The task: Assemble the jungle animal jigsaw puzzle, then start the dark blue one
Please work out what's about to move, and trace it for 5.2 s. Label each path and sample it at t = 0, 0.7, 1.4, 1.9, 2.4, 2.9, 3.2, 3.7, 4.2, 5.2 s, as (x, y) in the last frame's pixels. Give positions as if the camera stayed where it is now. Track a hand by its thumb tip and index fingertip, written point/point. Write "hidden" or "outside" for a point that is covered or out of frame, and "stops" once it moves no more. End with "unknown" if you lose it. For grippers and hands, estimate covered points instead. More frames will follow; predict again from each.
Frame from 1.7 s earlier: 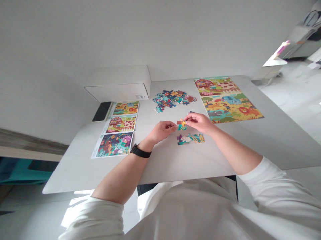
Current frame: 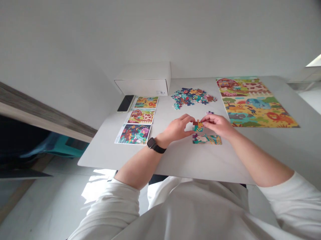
orange and teal leaf puzzle piece: (198, 126) (197, 126) (180, 135) stops
left hand: (194, 132)/(195, 123) (195, 133)/(198, 121) (176, 138)/(182, 132) (177, 142)/(181, 135) (179, 140)/(183, 135) (178, 141)/(182, 135) (181, 127)/(181, 124) (173, 120)/(173, 117) (174, 122)/(173, 119) (176, 124)/(175, 120)
right hand: (200, 124)/(200, 123) (200, 124)/(200, 123) (199, 126)/(198, 125) (199, 143)/(194, 135) (203, 144)/(196, 140) (203, 144)/(196, 139) (200, 137)/(197, 134) (213, 118)/(211, 117) (202, 108)/(200, 105) (194, 120)/(192, 114)

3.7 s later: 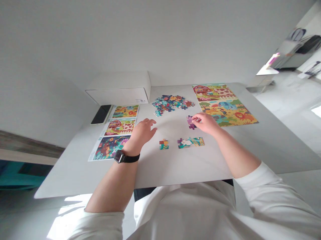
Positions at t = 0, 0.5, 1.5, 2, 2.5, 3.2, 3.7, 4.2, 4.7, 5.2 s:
dark blue puzzle piece: hidden hidden (172, 123) (174, 117) (171, 111) stops
left hand: (155, 128)/(156, 125) (156, 129)/(156, 127) (159, 131)/(158, 128) (159, 131)/(158, 128) (157, 127)/(158, 124) (166, 107)/(164, 103) (170, 99)/(169, 101) (161, 99)/(160, 99) (164, 107)/(165, 103) (162, 106)/(163, 102)
right hand: (192, 122)/(191, 122) (182, 113)/(180, 111) (176, 125)/(174, 119) (177, 119)/(177, 115) (176, 112)/(175, 108) (183, 101)/(182, 98) (179, 100)/(176, 100) (179, 102)/(177, 100) (186, 98)/(184, 98) (174, 102)/(170, 99)

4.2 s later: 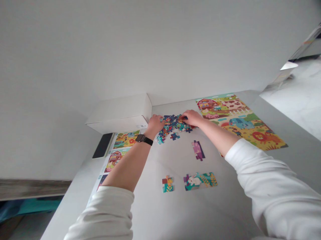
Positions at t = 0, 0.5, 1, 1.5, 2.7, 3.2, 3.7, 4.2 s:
orange and navy puzzle piece: hidden hidden hidden (176, 119) (181, 158) (181, 159) (181, 160) (181, 163)
left hand: (164, 121)/(163, 120) (168, 129)/(168, 124) (164, 130)/(166, 125) (166, 140)/(166, 134) (179, 164)/(176, 165) stops
right hand: (183, 120)/(181, 118) (191, 116)/(189, 115) (178, 121)/(173, 118) (178, 117)/(180, 113) (184, 168)/(187, 159) (184, 166)/(188, 159) (183, 168)/(186, 161) (183, 167)/(185, 159)

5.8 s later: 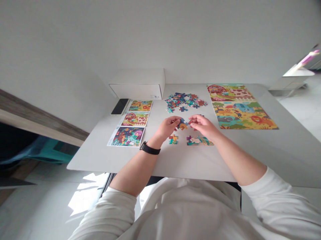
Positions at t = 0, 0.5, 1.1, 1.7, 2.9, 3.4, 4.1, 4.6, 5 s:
orange and navy puzzle piece: (182, 125) (184, 129) (194, 115) (179, 117) stops
reddish brown puzzle piece: (202, 103) (202, 103) (202, 103) (202, 103) (201, 103) (200, 99) (188, 97) stops
left hand: (182, 121)/(182, 122) (184, 125)/(182, 119) (166, 112)/(165, 109) (164, 111)/(164, 108) (171, 117)/(173, 116) stops
right hand: (189, 125)/(188, 120) (191, 132)/(183, 123) (195, 118)/(195, 116) (182, 120)/(179, 119) (205, 107)/(203, 105) (201, 103)/(199, 100) (198, 97)/(192, 94) (193, 102)/(193, 96) (199, 101)/(197, 93)

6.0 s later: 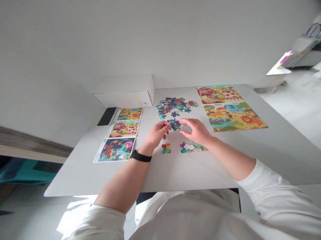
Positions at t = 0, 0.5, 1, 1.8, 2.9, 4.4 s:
blue and teal puzzle piece: (175, 125) (174, 131) (177, 134) (188, 119) (183, 117) (181, 120)
left hand: (173, 125)/(170, 128) (175, 126)/(173, 127) (177, 128)/(174, 125) (162, 125)/(164, 120) (166, 124)/(168, 123) (179, 136)/(181, 133)
right hand: (181, 132)/(176, 121) (182, 134)/(175, 121) (180, 138)/(173, 127) (190, 123)/(188, 115) (185, 119)/(183, 118) (190, 125)/(188, 120)

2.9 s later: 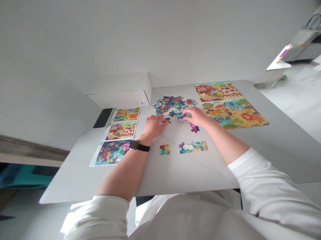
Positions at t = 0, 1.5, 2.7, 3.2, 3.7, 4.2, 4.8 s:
left hand: (164, 124)/(166, 123) (177, 136)/(179, 133) (161, 121)/(160, 116) (160, 120)/(159, 116) (160, 120)/(159, 115) (156, 118)/(158, 115) (157, 118)/(159, 115)
right hand: (183, 119)/(181, 117) (189, 124)/(186, 119) (172, 121)/(169, 116) (182, 115)/(184, 113) (188, 112)/(188, 109) (196, 115)/(196, 117) (190, 108)/(191, 105)

